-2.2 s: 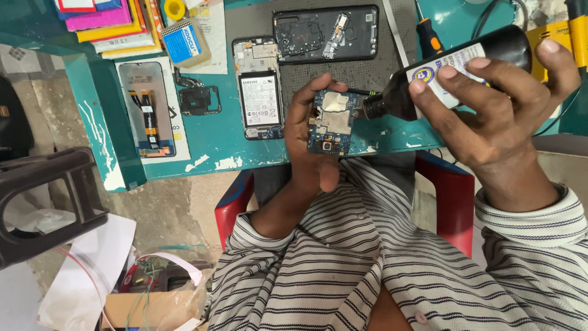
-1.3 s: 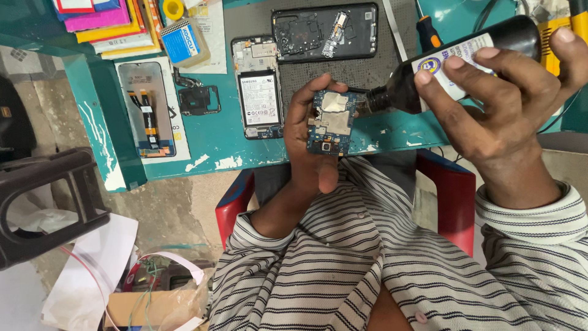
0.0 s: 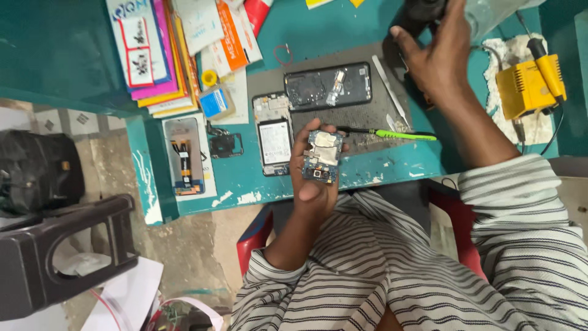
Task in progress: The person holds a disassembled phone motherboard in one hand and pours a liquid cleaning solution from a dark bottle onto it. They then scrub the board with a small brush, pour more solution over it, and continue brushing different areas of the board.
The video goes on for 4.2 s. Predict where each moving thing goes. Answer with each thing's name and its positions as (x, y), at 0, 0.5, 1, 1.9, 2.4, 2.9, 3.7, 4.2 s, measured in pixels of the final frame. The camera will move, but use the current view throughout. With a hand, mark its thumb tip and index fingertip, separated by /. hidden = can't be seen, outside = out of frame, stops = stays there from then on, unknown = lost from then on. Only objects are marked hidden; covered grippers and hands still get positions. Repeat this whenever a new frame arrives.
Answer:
blue phone motherboard: (322, 156) (322, 164) (321, 157) (328, 157) (339, 168) stops
dark bottle with white label: (424, 13) (401, 25) hidden hidden hidden hidden hidden hidden
green and black toothbrush: (387, 134) (387, 134) (387, 134) (413, 128) (383, 136) (407, 116) (407, 129) (419, 129)
left hand: (303, 194)/(315, 120) (302, 201)/(321, 128) (298, 189)/(320, 126) (301, 182)/(335, 130) (320, 200)/(345, 143) (318, 204)/(349, 144) (323, 219)/(347, 145) (322, 212)/(343, 144)
right hand: (390, 30)/outside (381, 27)/(409, 7) (386, 52)/(407, 35) (385, 152)/(395, 141) (347, 171)/(357, 123) (369, 165)/(384, 114) (368, 175)/(385, 132) (374, 164)/(420, 105)

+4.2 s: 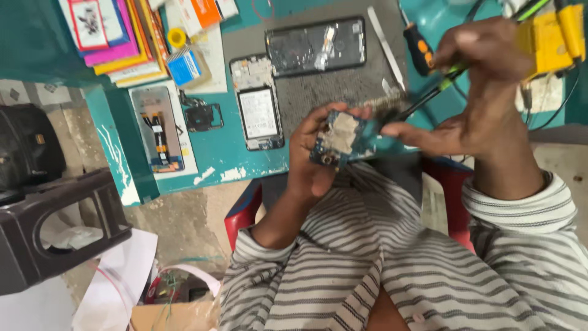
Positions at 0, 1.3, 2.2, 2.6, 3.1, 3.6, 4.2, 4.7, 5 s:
blue phone motherboard: (337, 138) (342, 144) (342, 142) (333, 143) (327, 142) (323, 140) (317, 140) (320, 145) (325, 145)
green and black toothbrush: (452, 76) (432, 75) (440, 63) (437, 92) (394, 148) (403, 146) (407, 136) (400, 138) (400, 136)
left hand: (318, 191)/(343, 105) (335, 192)/(347, 108) (331, 182)/(346, 108) (316, 197)/(332, 109) (318, 172)/(321, 104) (320, 175)/(320, 105) (301, 197)/(316, 101) (312, 209)/(317, 109) (318, 208)/(324, 110)
right hand: (383, 129)/(459, 40) (374, 140)/(400, 64) (363, 143)/(386, 60) (409, 96)/(430, 71) (382, 148)/(365, 141) (382, 147)/(370, 141) (378, 144)/(364, 134) (383, 138)/(372, 131) (385, 140)/(372, 132)

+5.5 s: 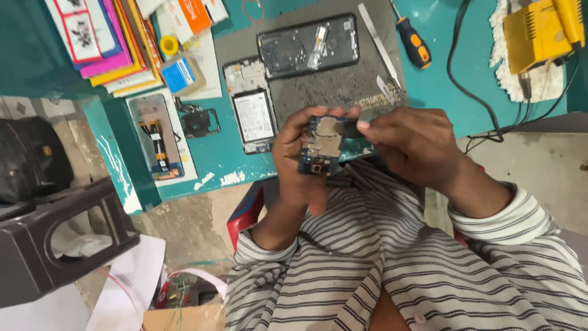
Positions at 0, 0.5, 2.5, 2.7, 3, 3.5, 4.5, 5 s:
blue phone motherboard: (322, 145) (343, 141) (307, 145) (295, 144) (300, 139) (302, 143) stops
dark bottle with white label: hidden hidden hidden outside (416, 75) (423, 89) (419, 99) (417, 98)
green and black toothbrush: (393, 131) (424, 93) (367, 92) stops
left hand: (312, 211)/(322, 108) (332, 197)/(349, 105) (272, 192)/(306, 108) (267, 202)/(291, 105) (282, 200)/(292, 99) (297, 205)/(294, 102) stops
right hand: (378, 135)/(368, 129) (372, 156)/(371, 144) unknown

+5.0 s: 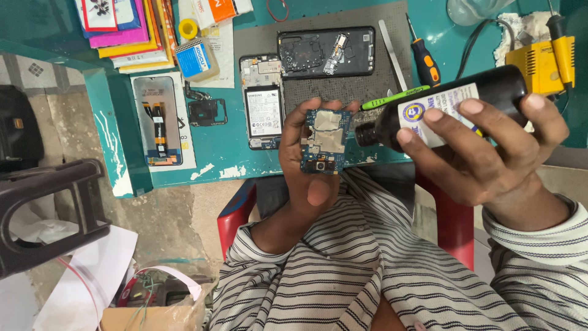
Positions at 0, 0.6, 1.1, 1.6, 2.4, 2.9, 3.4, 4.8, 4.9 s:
blue phone motherboard: (326, 141) (327, 142) (327, 142) (328, 142) (328, 142) (318, 146) (311, 138) (346, 148) (345, 147)
dark bottle with white label: (442, 110) (449, 102) (447, 103) (456, 94) (453, 97) hidden hidden hidden hidden
green and black toothbrush: (387, 99) (387, 99) (387, 99) (387, 99) (387, 99) (387, 99) (387, 99) (434, 109) (450, 84)
left hand: (315, 199)/(317, 101) (317, 200)/(319, 102) (316, 201)/(319, 102) (317, 200)/(319, 102) (317, 201)/(321, 103) (305, 202)/(314, 109) (287, 191)/(307, 102) (322, 198)/(351, 113) (325, 198)/(350, 114)
right hand: (419, 141)/(410, 136) (429, 124)/(416, 125) (423, 126)/(412, 125) (428, 121)/(420, 117) (428, 119)/(418, 118) unknown

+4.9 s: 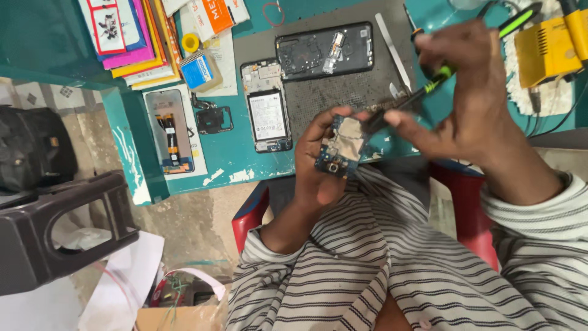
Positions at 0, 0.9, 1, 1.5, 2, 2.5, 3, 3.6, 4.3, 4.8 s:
blue phone motherboard: (342, 146) (343, 145) (341, 148) (344, 144) (346, 137) (350, 138) (350, 132) (349, 131) (351, 132) (358, 135)
green and black toothbrush: (446, 74) (430, 109) (417, 133) (424, 127) (452, 89) (441, 79) (447, 76) (485, 70) (458, 83) (425, 107)
left hand: (323, 199)/(347, 112) (333, 203)/(345, 111) (327, 206)/(343, 110) (331, 166)/(347, 107) (312, 170)/(357, 100) (314, 165)/(363, 108) (314, 158)/(363, 103) (307, 153)/(358, 100) (318, 169)/(358, 98) (358, 191)/(362, 102)
right hand: (378, 111)/(418, 36) (382, 125)/(404, 126) (370, 150)/(403, 144) (379, 142)/(400, 138) (426, 99)/(422, 87) (382, 139)/(388, 121) (378, 144)/(389, 134) (423, 118)/(436, 105) (393, 121)/(409, 108) (356, 150)/(369, 137)

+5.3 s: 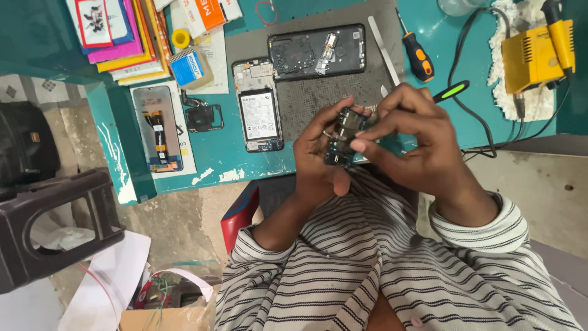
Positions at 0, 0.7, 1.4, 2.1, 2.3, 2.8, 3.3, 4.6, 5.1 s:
blue phone motherboard: (345, 137) (333, 134) (345, 147) (334, 135) (333, 128) (325, 125) (330, 108) (311, 117) (312, 118)
green and black toothbrush: (409, 112) (433, 100) (432, 101) (439, 97) (439, 96) (413, 82) (382, 74) stops
left hand: (342, 189)/(348, 101) (302, 184)/(337, 100) (331, 205)/(354, 111) (318, 188)/(337, 101) (305, 172)/(337, 92) (283, 165)/(332, 93) (304, 125)/(332, 78) (285, 143)/(316, 75) (282, 144)/(319, 74)
right hand: (350, 153)/(361, 137) (369, 133)/(391, 129) (355, 150)/(370, 138) (367, 120)/(380, 110) (372, 117)/(386, 109) (389, 73)/(391, 52) (346, 132)/(337, 116) unknown

